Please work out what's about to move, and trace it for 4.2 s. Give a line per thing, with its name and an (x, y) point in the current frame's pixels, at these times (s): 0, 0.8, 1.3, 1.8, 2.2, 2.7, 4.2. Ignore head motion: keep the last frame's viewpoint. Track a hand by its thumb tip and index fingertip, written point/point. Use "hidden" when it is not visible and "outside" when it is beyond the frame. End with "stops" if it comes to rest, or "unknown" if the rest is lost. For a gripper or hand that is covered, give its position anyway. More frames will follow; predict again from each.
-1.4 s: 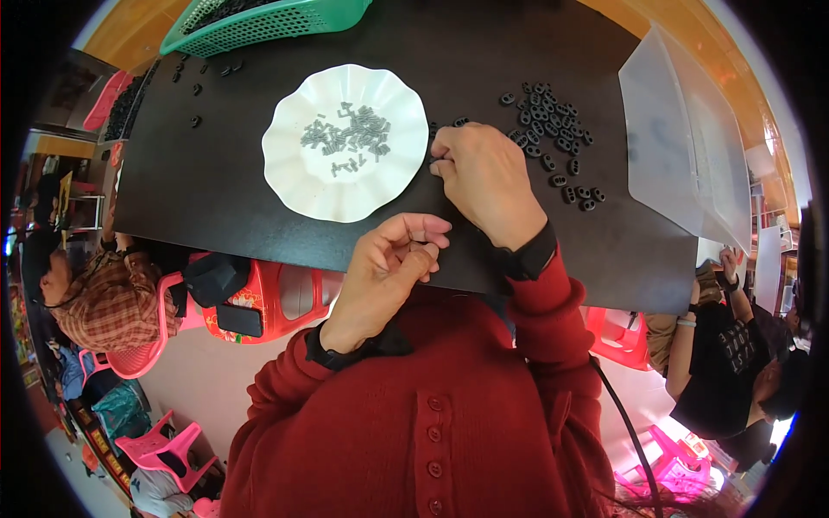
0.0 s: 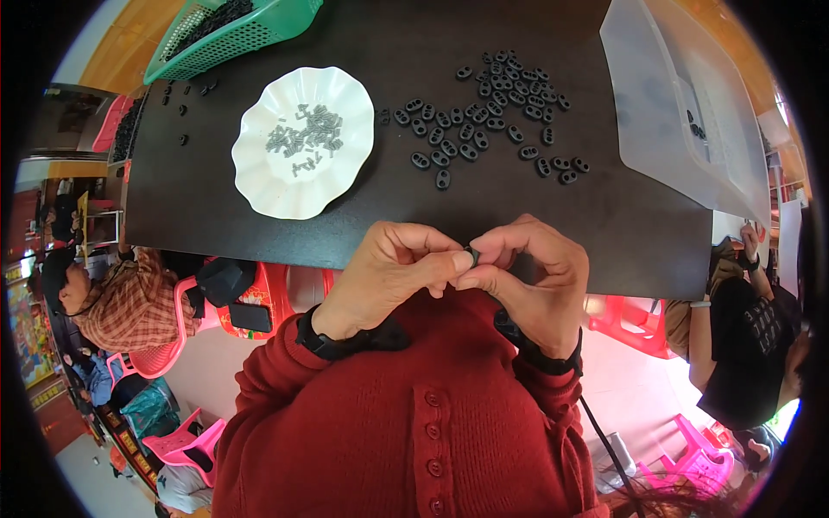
small black plastic insert: (471, 255) (470, 257) (475, 267) (479, 258) (507, 247) (510, 250) hidden
left hand: (455, 270)/(464, 274) (454, 270)/(462, 256) (459, 276)/(460, 252) (461, 267)/(469, 249) (434, 206)/(420, 185) (429, 207)/(420, 188) (314, 146)/(320, 146)
right hand: (458, 291)/(476, 262) (476, 284)/(480, 264) (468, 302)/(478, 267) (472, 289)/(483, 260) (501, 274)/(514, 249) (505, 280)/(516, 253) (478, 253)/(481, 232)

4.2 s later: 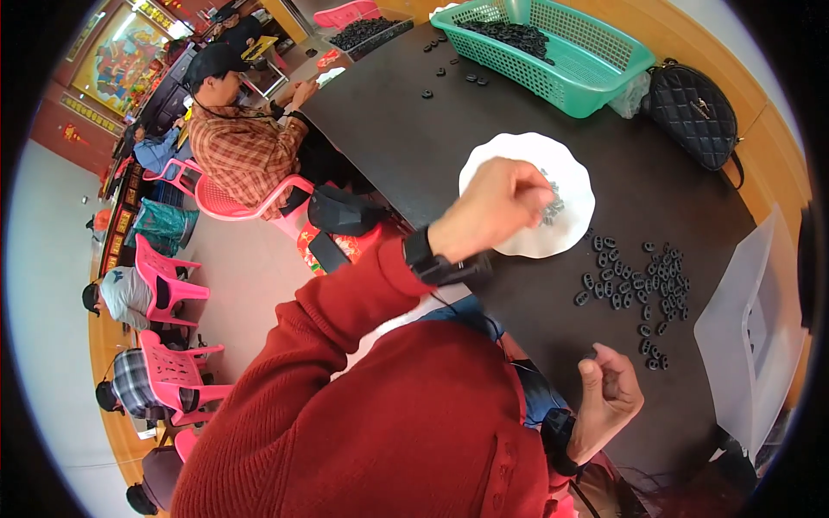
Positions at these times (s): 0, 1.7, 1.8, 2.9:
left hand: (542, 212)/(543, 215) (542, 239)/(547, 219) (542, 238)/(546, 217) (530, 243)/(512, 190)
right hand: (580, 374)/(592, 363) (558, 255)/(557, 252) (558, 256)/(557, 252) (548, 252)/(546, 252)

